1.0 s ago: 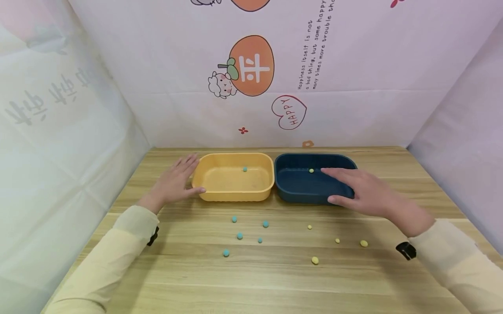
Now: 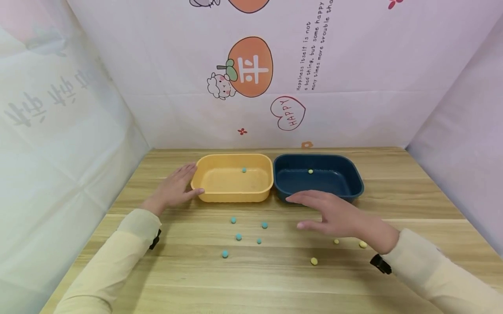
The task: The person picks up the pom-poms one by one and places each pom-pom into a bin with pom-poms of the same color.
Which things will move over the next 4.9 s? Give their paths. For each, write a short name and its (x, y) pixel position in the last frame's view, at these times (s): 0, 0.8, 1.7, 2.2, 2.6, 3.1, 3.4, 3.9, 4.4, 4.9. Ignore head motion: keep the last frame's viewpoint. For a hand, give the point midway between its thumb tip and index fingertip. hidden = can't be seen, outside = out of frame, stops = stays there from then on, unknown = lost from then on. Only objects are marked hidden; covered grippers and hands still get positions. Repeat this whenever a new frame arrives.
blue pom-pom: (264, 225) (264, 225) (264, 225) (264, 225) (264, 224) (265, 224) (265, 219) (259, 210) (252, 187) (244, 172)
right hand: (297, 213) (272, 226) (268, 225) (267, 227) (267, 228) (268, 227) (268, 222) (263, 212) (256, 190) (247, 174)

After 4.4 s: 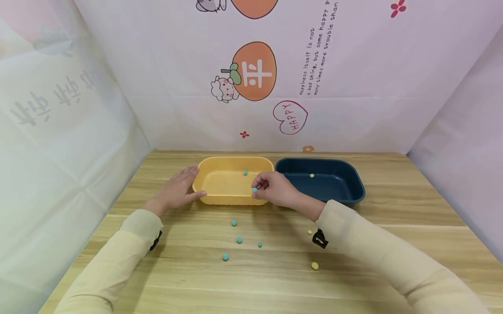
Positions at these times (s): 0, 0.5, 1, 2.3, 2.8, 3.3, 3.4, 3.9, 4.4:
blue pom-pom: (255, 190) (246, 175) (239, 171) hidden hidden hidden hidden hidden hidden
right hand: (258, 193) (249, 177) (242, 172) (241, 170) (241, 169) (244, 179) (245, 182) (249, 204) (254, 224)

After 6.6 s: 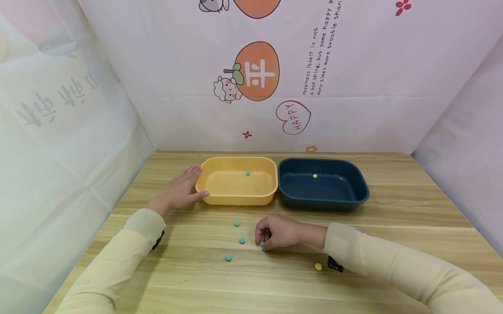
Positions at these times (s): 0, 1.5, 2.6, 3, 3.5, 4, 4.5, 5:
small blue pom-pom: (262, 244) (251, 184) hidden hidden hidden (251, 189) (251, 189) hidden
right hand: (266, 247) (254, 186) (240, 166) (240, 164) (238, 165) (239, 164) (238, 163) (240, 167)

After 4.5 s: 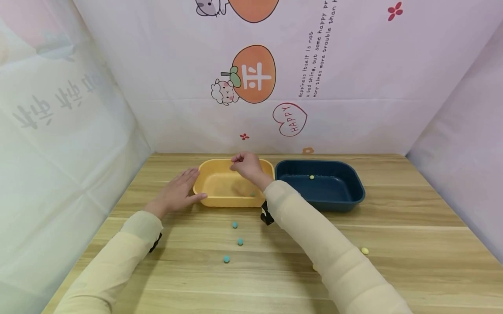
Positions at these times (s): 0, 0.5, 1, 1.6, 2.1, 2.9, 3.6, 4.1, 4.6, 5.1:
right hand: (236, 165) (238, 168) (240, 183) (243, 207) (243, 226) (242, 242) (243, 245) (243, 245) (244, 242) (244, 235)

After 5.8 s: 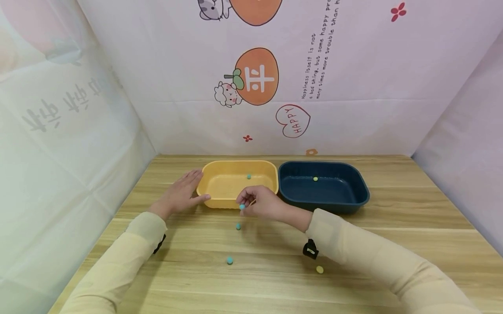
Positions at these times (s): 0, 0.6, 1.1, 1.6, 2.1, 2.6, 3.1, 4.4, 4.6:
blue pom-pom: (242, 207) (236, 183) (232, 176) (233, 174) (230, 181) (226, 188) stops
right hand: (244, 209) (238, 185) (235, 175) (237, 172) (240, 171) (239, 172) (239, 171) (235, 196) (233, 209)

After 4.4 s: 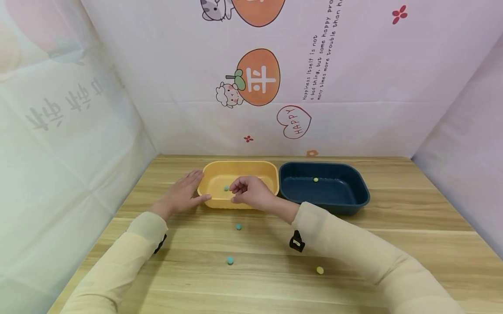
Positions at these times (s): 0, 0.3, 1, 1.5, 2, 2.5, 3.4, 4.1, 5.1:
blue pom-pom: (230, 261) (230, 261) (230, 261) (230, 261) (230, 261) (230, 261) (230, 258) (229, 249) (234, 208)
right hand: (236, 197) (234, 209) (231, 240) (231, 253) (231, 260) (231, 263) (232, 263) (232, 253) (236, 210)

